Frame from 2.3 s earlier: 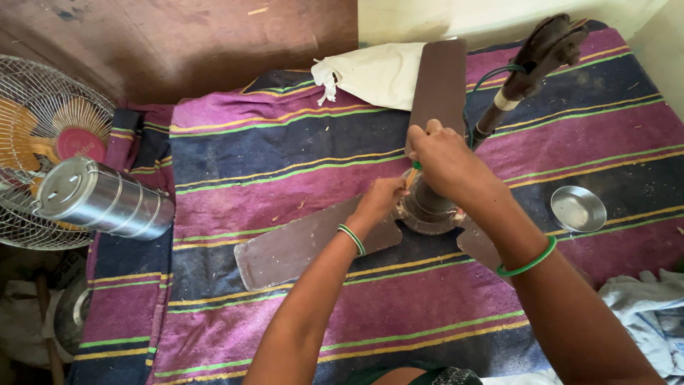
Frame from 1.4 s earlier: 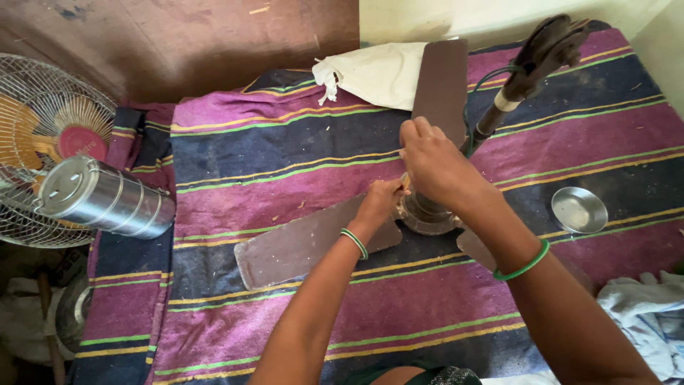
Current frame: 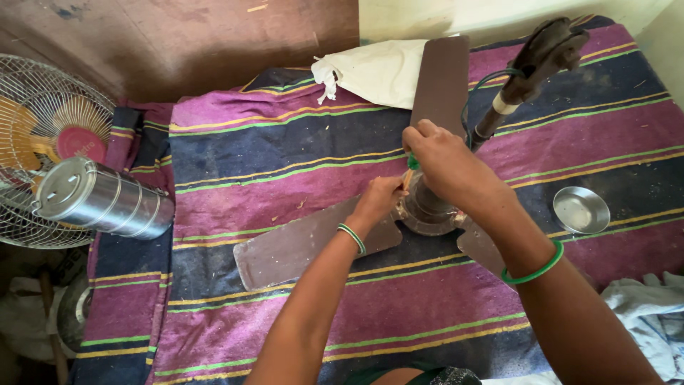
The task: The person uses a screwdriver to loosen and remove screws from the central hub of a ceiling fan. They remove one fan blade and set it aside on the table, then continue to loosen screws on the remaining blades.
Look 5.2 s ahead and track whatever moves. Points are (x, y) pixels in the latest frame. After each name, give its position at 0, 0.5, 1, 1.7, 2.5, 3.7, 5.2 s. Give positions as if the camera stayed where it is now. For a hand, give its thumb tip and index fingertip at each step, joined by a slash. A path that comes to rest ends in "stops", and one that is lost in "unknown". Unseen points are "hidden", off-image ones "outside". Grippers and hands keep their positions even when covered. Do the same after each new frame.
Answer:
right hand: (425, 159)/(411, 147) (410, 147)/(436, 140) (419, 150)/(434, 145) (418, 155)/(426, 146) (408, 149)/(414, 134) (423, 160)/(404, 139) (414, 174)/(399, 146)

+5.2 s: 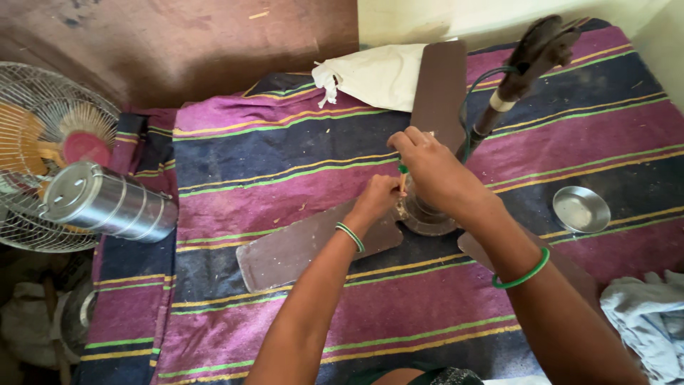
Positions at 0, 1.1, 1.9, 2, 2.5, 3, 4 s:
right hand: (410, 174)/(394, 146) (408, 146)/(414, 139) (400, 157)/(421, 142) (405, 155)/(422, 139) (410, 155)/(417, 136) (402, 164)/(409, 148) (405, 157)/(414, 146)

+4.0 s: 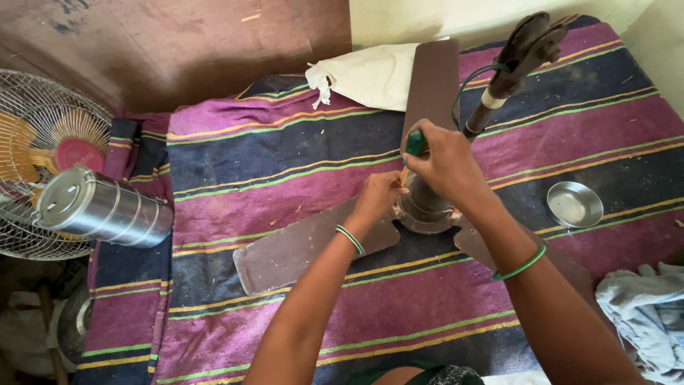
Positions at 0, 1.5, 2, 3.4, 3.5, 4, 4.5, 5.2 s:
green-handled screwdriver: (409, 158) (413, 160) (424, 165) (436, 188) (435, 186) (431, 185) (430, 188) (431, 191)
small metal screw: hidden hidden hidden (362, 206) (355, 206) (363, 190) hidden hidden
left hand: (407, 190)/(402, 181) (393, 206)/(395, 190) (393, 208)/(399, 203) (364, 205)/(365, 200) (357, 206)/(358, 201) (365, 191)/(367, 188) (390, 216)/(391, 203) (399, 212)/(395, 206)
right hand: (405, 155)/(413, 143) (402, 156)/(419, 151) (413, 162)/(430, 153) (430, 185)/(443, 177) (427, 183)/(440, 174) (424, 183)/(436, 173) (424, 186)/(437, 176) (420, 189)/(435, 178)

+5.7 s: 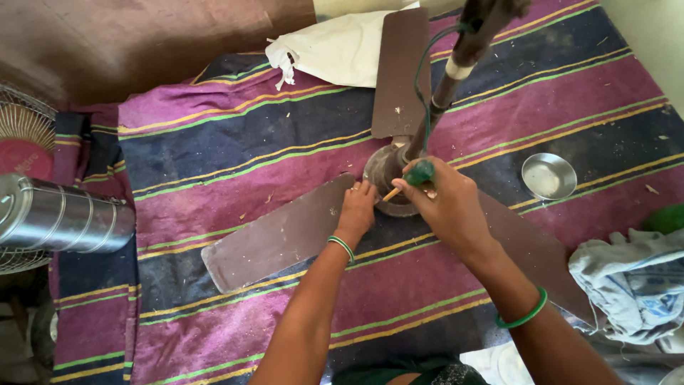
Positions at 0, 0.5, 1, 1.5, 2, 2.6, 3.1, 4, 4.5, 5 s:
green-handled screwdriver: (407, 181) (412, 188) (413, 186) (409, 182) (413, 193) (405, 191) (390, 173) (386, 165) stops
right hand: (398, 183)/(411, 169) (402, 188)/(415, 174) (404, 186)/(416, 174) (401, 183)/(414, 170) (403, 195)/(416, 178) (396, 193)/(408, 177) (381, 169)/(397, 159) (377, 161)/(389, 155) (388, 170)/(387, 160) (374, 173)/(381, 160)

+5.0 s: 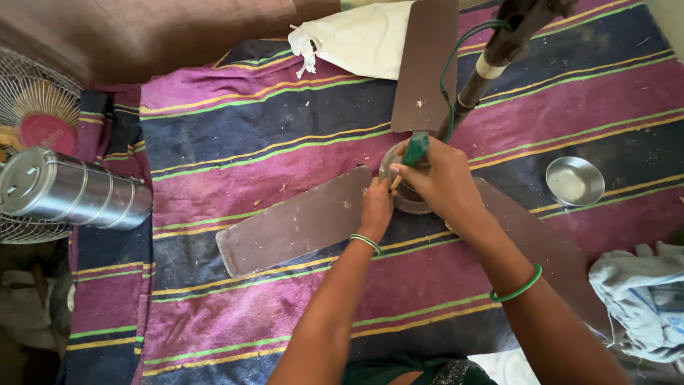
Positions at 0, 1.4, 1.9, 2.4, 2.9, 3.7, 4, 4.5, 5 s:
green-handled screwdriver: (407, 164) (411, 180) (427, 175) (419, 170) (427, 171) (427, 170) (430, 170) (434, 176) (436, 176)
left hand: (394, 191)/(389, 187) (389, 194)/(388, 189) (389, 194)/(386, 187) (391, 193)/(386, 185) (393, 189)/(386, 185) (390, 195)/(388, 184) (382, 196)/(385, 184) (389, 192)/(381, 185) (382, 176)/(376, 181)
right hand: (393, 167)/(402, 154) (407, 191)/(410, 171) (418, 181)/(427, 160) (412, 179)/(420, 158) (418, 179)/(428, 159) (415, 177)/(427, 153) (418, 179)/(431, 159) (422, 184)/(435, 163) (424, 184)/(437, 165)

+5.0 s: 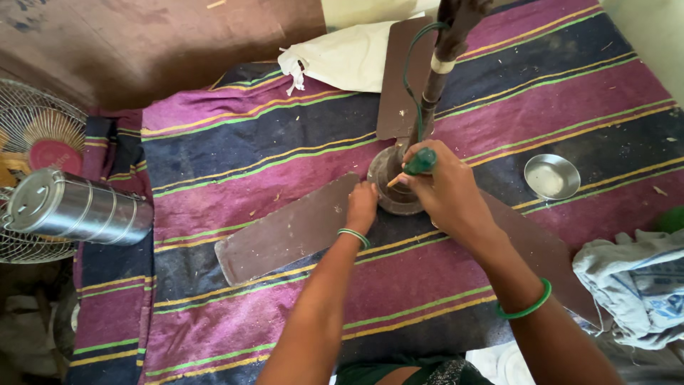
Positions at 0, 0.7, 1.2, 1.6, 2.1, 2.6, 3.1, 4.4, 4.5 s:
green-handled screwdriver: (410, 170) (390, 170) (396, 175) (412, 178) (442, 199) (457, 216) (429, 204) (503, 195) (516, 197)
brown fan blade: (291, 231) (291, 231) (291, 231) (291, 231) (291, 230) (301, 232) (290, 242) (241, 294) (241, 294)
left hand: (374, 184)/(369, 188) (339, 174)/(338, 169) (348, 170)/(349, 166) (351, 177)/(350, 171) (390, 199)/(387, 182) (375, 245)/(352, 199) (342, 235)/(345, 210) (384, 229)/(377, 198) (405, 225)/(405, 194)
right hand: (400, 178)/(410, 160) (384, 177)/(393, 160) (391, 183)/(399, 165) (406, 184)/(416, 170) (433, 202)/(446, 189) (447, 219)/(458, 205) (423, 209)/(433, 195) (495, 198)/(513, 184) (508, 198)/(528, 184)

